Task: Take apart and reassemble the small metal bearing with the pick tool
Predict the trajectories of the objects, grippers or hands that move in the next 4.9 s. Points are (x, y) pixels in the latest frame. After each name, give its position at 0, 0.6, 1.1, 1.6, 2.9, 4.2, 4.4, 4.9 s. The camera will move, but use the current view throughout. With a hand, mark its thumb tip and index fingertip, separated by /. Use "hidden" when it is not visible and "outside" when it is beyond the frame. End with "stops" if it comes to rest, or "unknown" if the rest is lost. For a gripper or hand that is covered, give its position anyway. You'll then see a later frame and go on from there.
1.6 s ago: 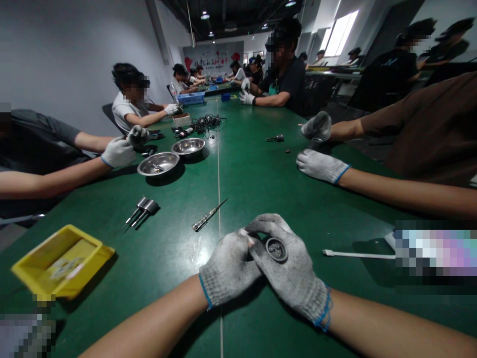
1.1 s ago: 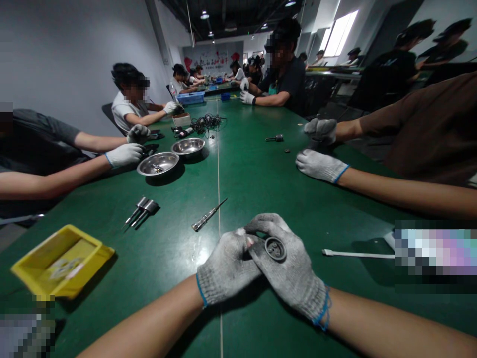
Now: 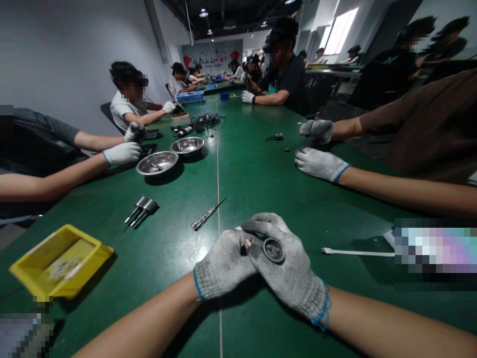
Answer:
metal bearing housing with shaft: (273, 250) (261, 235) (260, 234) (262, 234) (262, 234) (261, 236) stops
left hand: (275, 259)/(266, 266) (263, 246)/(256, 249) (261, 244)/(249, 248) (264, 239)/(257, 251) (260, 243)/(259, 255) (258, 244)/(249, 252) (258, 247)/(257, 255) (258, 244)/(249, 254)
right hand: (245, 239)/(242, 231) (253, 240)/(260, 218) (253, 238)/(252, 230) (255, 234)/(254, 227) (257, 235)/(256, 230) (256, 238)/(255, 234) stops

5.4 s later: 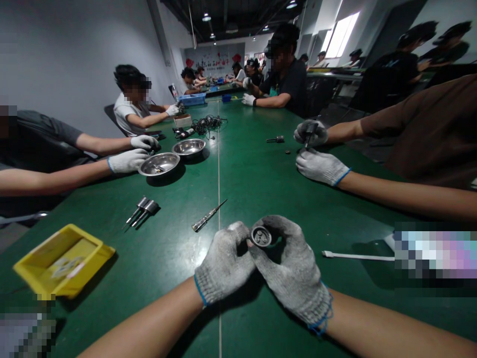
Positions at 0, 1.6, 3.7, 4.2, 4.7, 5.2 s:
metal bearing housing with shaft: (260, 237) (238, 212) (157, 214) stops
slender metal pick tool: (208, 217) (208, 217) (208, 217) (208, 217) (208, 217) (218, 215)
left hand: (256, 245)/(255, 256) (238, 222)/(242, 222) unknown
right hand: (256, 241)/(262, 223) (257, 236)/(265, 215) (276, 218)/(275, 213) (275, 219)/(274, 213) (273, 222)/(272, 213) (267, 237)/(255, 218)

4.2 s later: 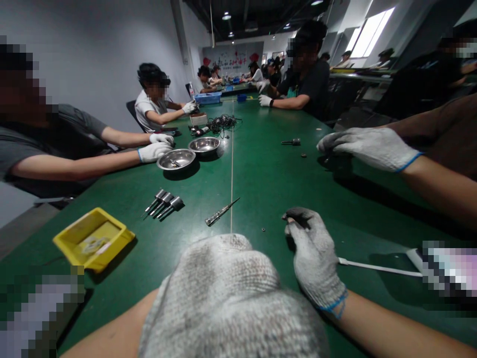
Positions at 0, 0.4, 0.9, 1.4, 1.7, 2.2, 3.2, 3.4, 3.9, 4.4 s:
slender metal pick tool: (221, 213) (221, 213) (229, 212) (238, 227) (240, 228) (246, 231) (255, 235) (254, 233) (247, 232) (245, 233)
right hand: (288, 219)/(287, 214) (285, 222)/(285, 214) (278, 236)/(267, 217) (281, 235)/(272, 213) (282, 224)/(274, 213) (296, 220)/(281, 209) (297, 220)/(279, 210) (291, 223)/(272, 211) (292, 220)/(276, 212) (287, 215)/(277, 213)

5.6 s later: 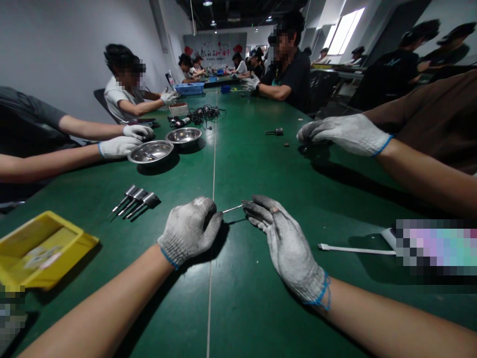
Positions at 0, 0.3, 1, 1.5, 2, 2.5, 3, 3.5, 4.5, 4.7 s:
slender metal pick tool: (224, 212) (224, 212) (225, 215) (227, 216) (227, 216) (228, 217) (223, 221) (222, 213) (215, 205) (216, 204)
left hand: (219, 213)/(212, 217) (220, 213)/(213, 218) (221, 216)/(215, 220) (223, 217)/(217, 222) (224, 217)/(217, 226) (224, 218)/(219, 223) (230, 228)/(222, 224) (223, 217)/(216, 221) (213, 208)/(207, 211) (213, 207)/(208, 210)
right hand: (273, 207)/(254, 199) (272, 207)/(253, 200) (260, 213)/(238, 206) (258, 215)/(234, 208) (257, 216)/(232, 209) (252, 218)/(229, 214) (251, 219)/(230, 214) (256, 214)/(246, 201) (253, 218)/(242, 204) (239, 237)/(235, 217)

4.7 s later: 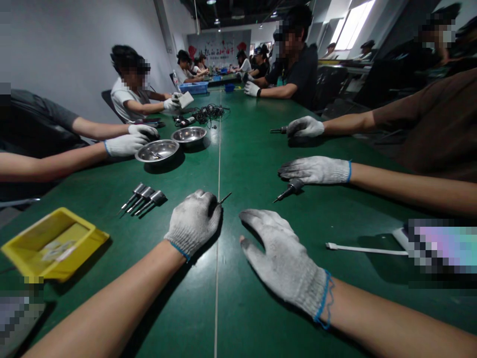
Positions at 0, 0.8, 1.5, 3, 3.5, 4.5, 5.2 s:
slender metal pick tool: (221, 202) (218, 206) (212, 212) stops
left hand: (218, 205)/(213, 208) (212, 196)/(208, 189) (217, 144)/(210, 135) (248, 154)/(241, 147) (228, 140)/(222, 133) (239, 158)/(246, 153) (242, 207)/(261, 194)
right hand: (245, 235)/(240, 215) (234, 262)/(234, 220) (232, 269)/(227, 226) unknown

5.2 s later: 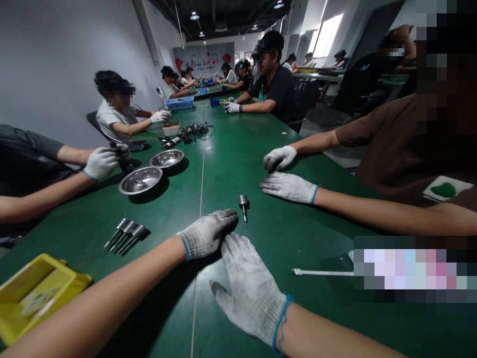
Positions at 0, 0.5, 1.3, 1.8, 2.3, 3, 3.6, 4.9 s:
metal bearing housing with shaft: (244, 205) (244, 205) (223, 218) (243, 221) (244, 220) (229, 233) (220, 243) (217, 237)
small metal bearing ring: (226, 230) (226, 230) (226, 230) (226, 230) hidden hidden (231, 241) hidden
left hand: (224, 233)/(241, 218) (208, 226)/(220, 210) (221, 214)/(222, 210) (220, 229)/(221, 215) (222, 239)/(226, 233) (213, 233)/(219, 235) (229, 244)/(232, 244) (229, 239)/(235, 239)
right hand: (214, 282)/(222, 240) (248, 246)/(240, 238) (241, 226)/(236, 211) (240, 221)/(245, 211) (240, 223)/(244, 214) (233, 241)/(230, 226) (233, 255)/(220, 236) (235, 243)/(224, 221)

